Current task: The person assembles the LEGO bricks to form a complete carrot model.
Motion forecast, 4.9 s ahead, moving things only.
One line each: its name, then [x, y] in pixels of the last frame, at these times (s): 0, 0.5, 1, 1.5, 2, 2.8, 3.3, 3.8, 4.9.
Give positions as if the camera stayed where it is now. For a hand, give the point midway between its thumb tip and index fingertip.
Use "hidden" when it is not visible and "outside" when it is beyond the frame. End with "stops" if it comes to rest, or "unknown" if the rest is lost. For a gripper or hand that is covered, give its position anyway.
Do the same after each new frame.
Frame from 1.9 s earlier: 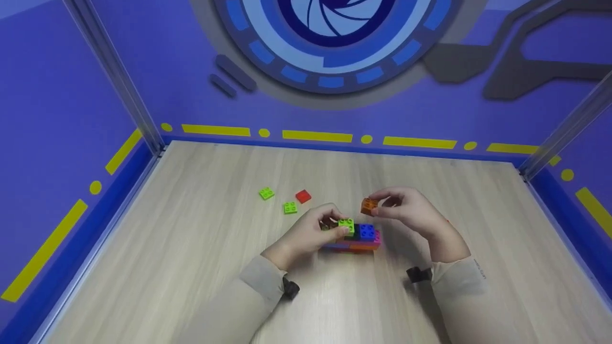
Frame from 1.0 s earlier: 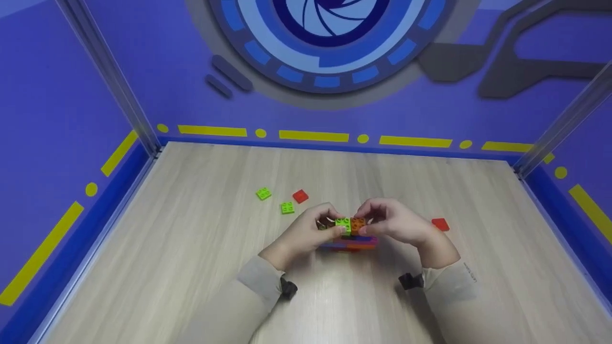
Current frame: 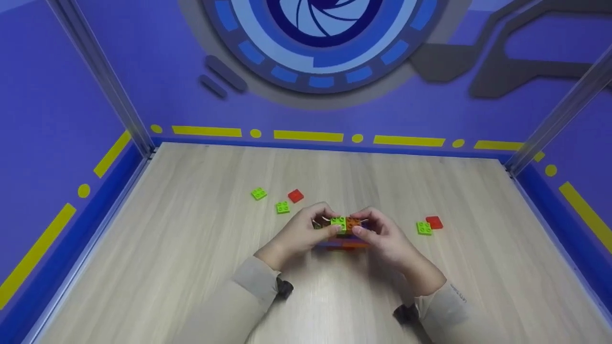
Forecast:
lime green LEGO plate: [282, 207] [282, 207] [282, 207] [282, 207] [283, 207] [291, 205] [311, 203] [325, 214] [330, 222]
left hand: [343, 227] [344, 227] [343, 226] [308, 197] [283, 206] [295, 208] [317, 208] [331, 219] [342, 226]

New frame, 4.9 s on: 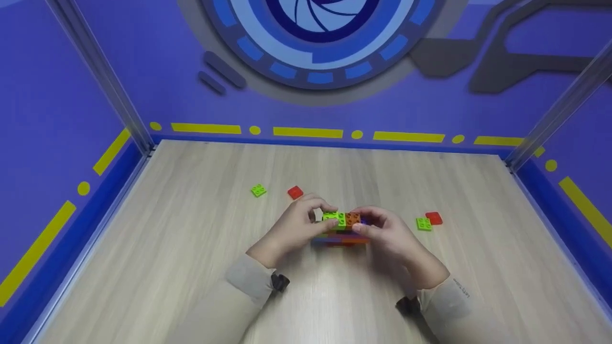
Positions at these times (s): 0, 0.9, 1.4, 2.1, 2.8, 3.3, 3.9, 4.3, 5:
red LEGO plate: [434, 218] [434, 218] [434, 218] [434, 218] [437, 213] [432, 200] [406, 179] [394, 185] [366, 203]
right hand: [355, 223] [356, 223] [405, 194] [440, 218] [441, 220] [434, 206] [409, 186] [396, 190] [369, 210]

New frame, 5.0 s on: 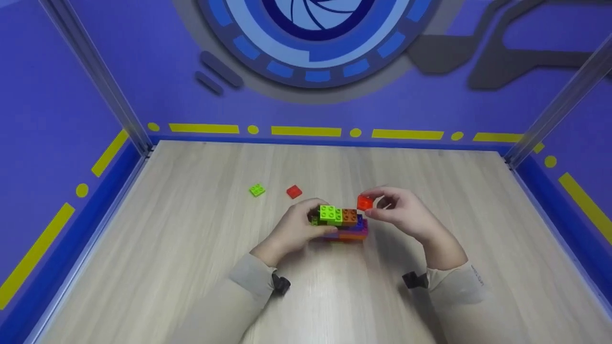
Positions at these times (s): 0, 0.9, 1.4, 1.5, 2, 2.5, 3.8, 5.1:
red LEGO plate: [364, 203] [358, 212] stops
left hand: [339, 222] [339, 223] [338, 224] [338, 225] [337, 225] [338, 225] [337, 225] [290, 189]
right hand: [367, 209] [360, 218] [359, 219] [358, 219] [356, 215] [356, 216] [354, 217] [356, 227]

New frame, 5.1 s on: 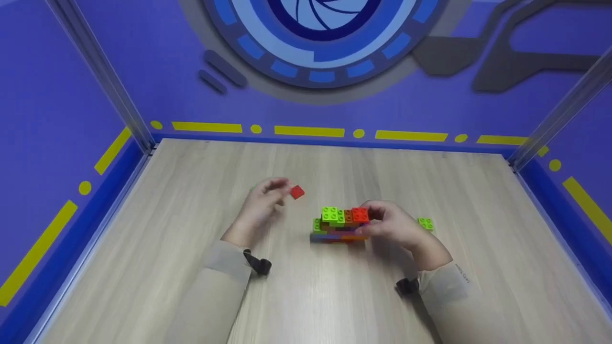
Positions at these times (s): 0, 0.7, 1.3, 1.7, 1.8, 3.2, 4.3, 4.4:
lime green LEGO plate: hidden [259, 188] [259, 189] [264, 186] [265, 185] [325, 196] [343, 205] [344, 206]
left hand: [292, 189] [261, 189] [261, 193] [267, 191] [269, 190] [327, 202] [346, 211] [346, 212]

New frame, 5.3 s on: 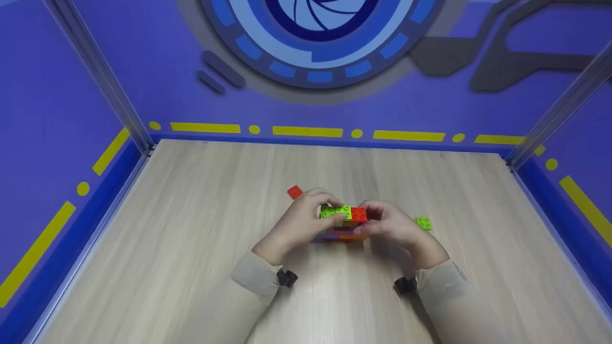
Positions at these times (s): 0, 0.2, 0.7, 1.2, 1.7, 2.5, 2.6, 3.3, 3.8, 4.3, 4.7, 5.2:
left hand: [348, 216] [349, 215] [350, 215] [349, 216] [349, 217] [349, 216] [349, 215] [315, 193] [293, 192] [294, 195] [296, 197] [305, 193]

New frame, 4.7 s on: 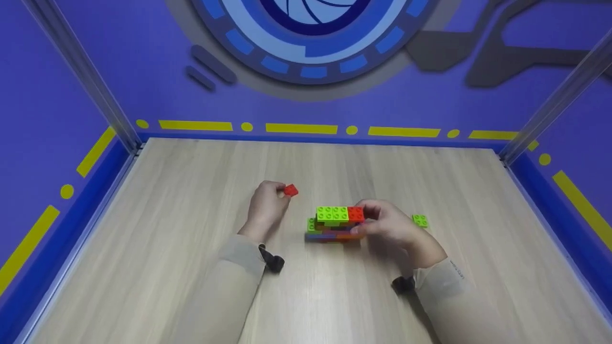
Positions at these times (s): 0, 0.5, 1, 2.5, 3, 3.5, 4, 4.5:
red LEGO plate: [291, 190] [299, 186] [311, 187] [316, 203] stops
left hand: [291, 196] [300, 192] [312, 192] [327, 208] [328, 209] [328, 209] [330, 219] [331, 221]

